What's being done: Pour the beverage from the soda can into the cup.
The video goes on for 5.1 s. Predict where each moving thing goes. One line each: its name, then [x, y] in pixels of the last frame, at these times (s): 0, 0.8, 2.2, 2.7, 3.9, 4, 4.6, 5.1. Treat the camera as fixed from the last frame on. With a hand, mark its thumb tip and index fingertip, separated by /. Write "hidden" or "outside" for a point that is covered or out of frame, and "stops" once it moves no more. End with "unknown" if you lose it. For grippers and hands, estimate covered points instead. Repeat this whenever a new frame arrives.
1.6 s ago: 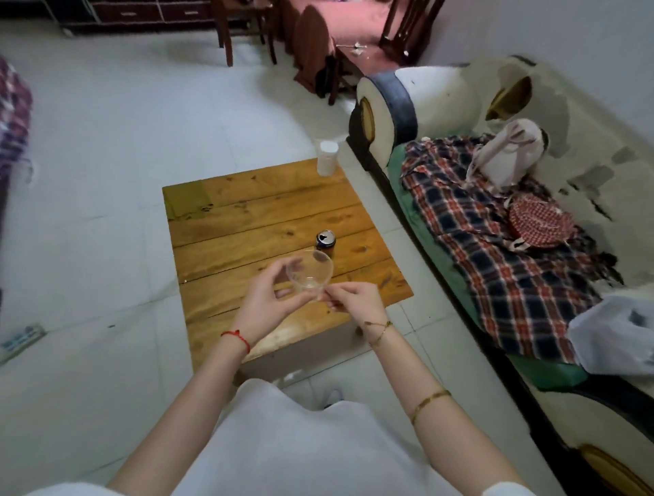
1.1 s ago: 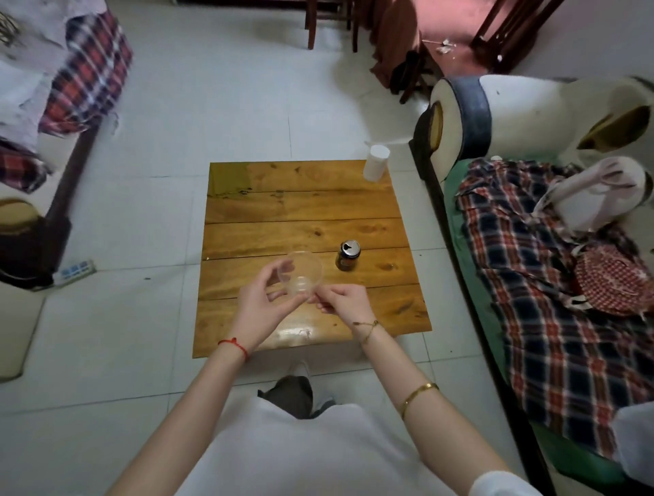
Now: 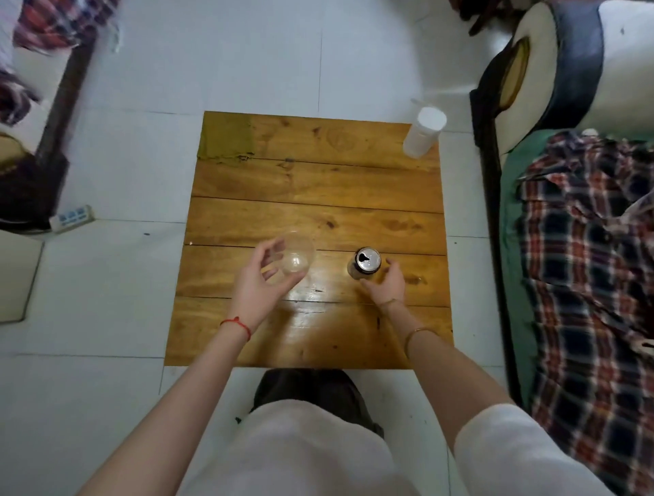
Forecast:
clear plastic cup: [294, 255] [299, 258] [329, 196] [333, 177] [321, 191] stops
blue Pepsi can: [364, 264] [375, 255] [455, 127] [453, 94] [458, 99] [456, 98] [453, 103] [450, 108]
left hand: [305, 272]/[285, 240] [310, 278]/[290, 244] [345, 235]/[315, 160] [354, 213]/[319, 143] [345, 229]/[308, 157] [344, 228]/[309, 156] [343, 226]/[308, 155] [339, 225]/[305, 155]
right hand: [358, 282]/[385, 263] [356, 266]/[380, 250] [441, 182]/[468, 61] [447, 149]/[470, 16] [450, 160]/[472, 16] [447, 160]/[469, 18] [448, 166]/[465, 25] [444, 170]/[462, 27]

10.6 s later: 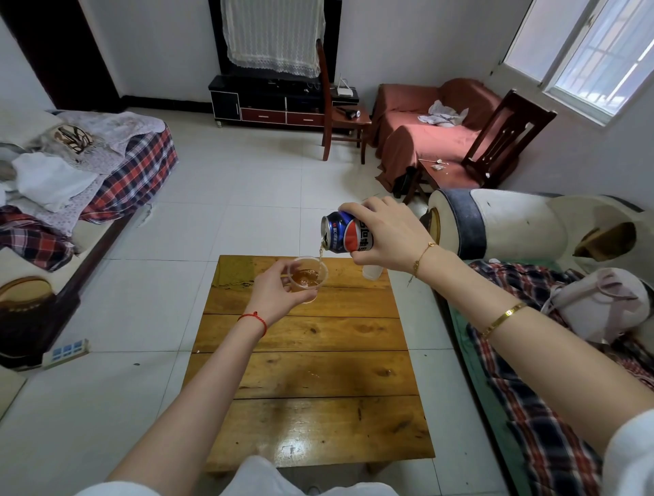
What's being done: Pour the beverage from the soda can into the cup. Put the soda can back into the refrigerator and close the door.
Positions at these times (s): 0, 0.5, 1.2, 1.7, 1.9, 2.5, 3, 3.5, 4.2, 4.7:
clear plastic cup: [306, 276] [309, 279] [308, 283] [306, 286] [306, 288] [304, 286] [294, 291] [279, 325] [282, 355] [281, 359]
blue Pepsi can: [346, 232] [350, 234] [350, 233] [348, 230] [346, 231] [339, 243] [341, 265] [347, 303] [344, 341] [346, 341]
left hand: [317, 292]/[299, 262] [319, 297]/[301, 266] [319, 300]/[301, 270] [316, 304]/[299, 273] [316, 305]/[298, 275] [315, 302]/[297, 273] [305, 303]/[289, 279] [292, 333]/[277, 312] [294, 361]/[279, 344] [293, 371]/[272, 348]
right hand: [351, 252]/[345, 209] [355, 255]/[348, 211] [356, 254]/[346, 209] [352, 252]/[344, 205] [351, 252]/[343, 206] [341, 263]/[338, 221] [328, 279]/[343, 251] [334, 314]/[351, 294] [332, 348]/[346, 336] [334, 349]/[349, 335]

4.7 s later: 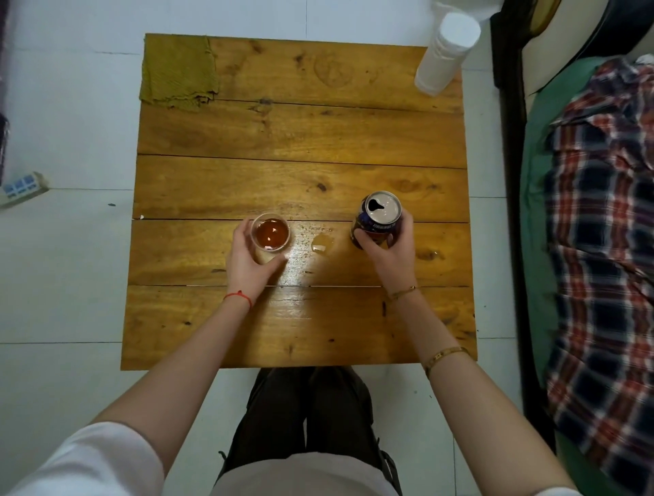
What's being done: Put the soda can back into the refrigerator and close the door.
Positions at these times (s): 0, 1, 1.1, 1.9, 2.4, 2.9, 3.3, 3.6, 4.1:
blue Pepsi can: [378, 220] [410, 261] [405, 265] outside outside hidden hidden hidden hidden
left hand: [288, 260]/[251, 221] [350, 276]/[358, 294] [343, 286]/[352, 298] outside outside unknown
right hand: [355, 234]/[383, 208] [379, 314]/[428, 228] [383, 332]/[431, 234] outside/[318, 475] outside unknown

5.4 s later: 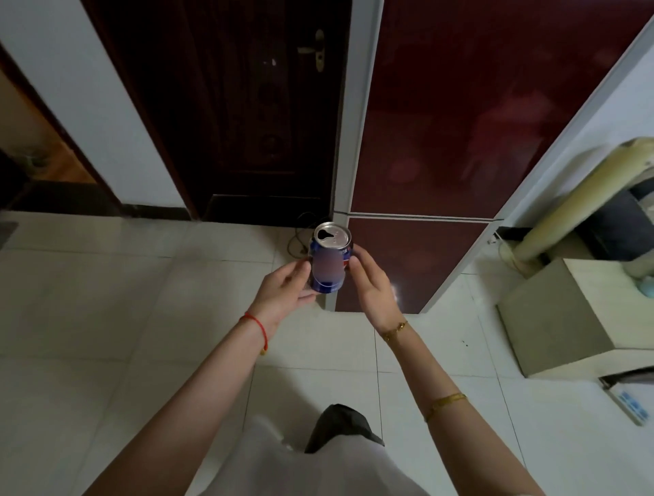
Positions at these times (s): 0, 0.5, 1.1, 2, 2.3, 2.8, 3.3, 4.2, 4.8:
blue Pepsi can: [329, 258] [321, 180] [306, 133] [301, 125] [313, 136] [371, 167] [463, 225] outside outside
dark red upper refrigerator door: [475, 97] [475, 97] [475, 97] [506, 58] [511, 96] [514, 136] [602, 169] outside outside
left hand: [310, 265]/[311, 258] [333, 206]/[313, 178] [320, 156]/[299, 139] [310, 151]/[296, 130] [319, 159]/[310, 140] [365, 198]/[369, 163] [457, 262]/[456, 219] outside outside
right hand: [350, 257]/[342, 247] [339, 185]/[333, 178] [338, 122]/[333, 105] [342, 114]/[340, 91] [367, 137]/[367, 125] [420, 187]/[430, 143] [548, 260]/[602, 226] outside outside

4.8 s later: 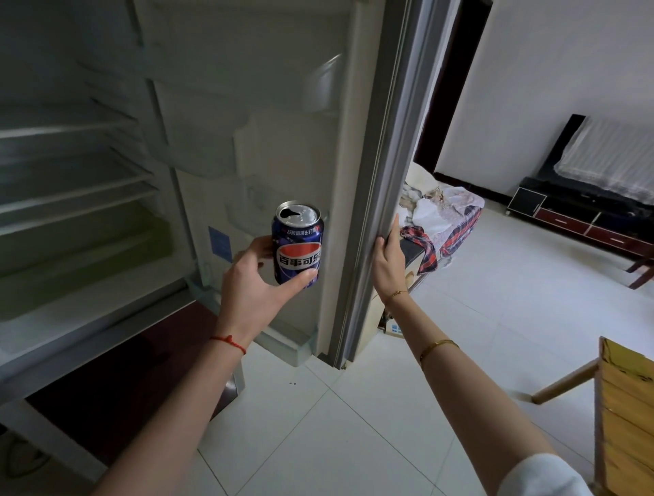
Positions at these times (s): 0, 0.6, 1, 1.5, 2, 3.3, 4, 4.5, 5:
blue Pepsi can: [297, 243] [325, 169] [334, 169] [338, 171] [338, 171] [338, 171] hidden hidden hidden
dark red upper refrigerator door: [281, 169] [286, 159] [283, 155] [284, 157] [289, 155] [304, 182] [180, 203] [68, 182] [14, 156]
left hand: [311, 274]/[285, 245] [336, 193]/[315, 171] [343, 188]/[329, 173] [347, 191]/[333, 180] [337, 184]/[314, 168] [310, 277]/[280, 251] [165, 352]/[135, 332] outside outside
right hand: [378, 237]/[395, 213] [396, 209]/[395, 215] [398, 199]/[399, 201] [397, 192]/[395, 197] [396, 191]/[398, 195] [383, 252]/[367, 244] [233, 316]/[216, 270] [48, 340]/[22, 289] outside

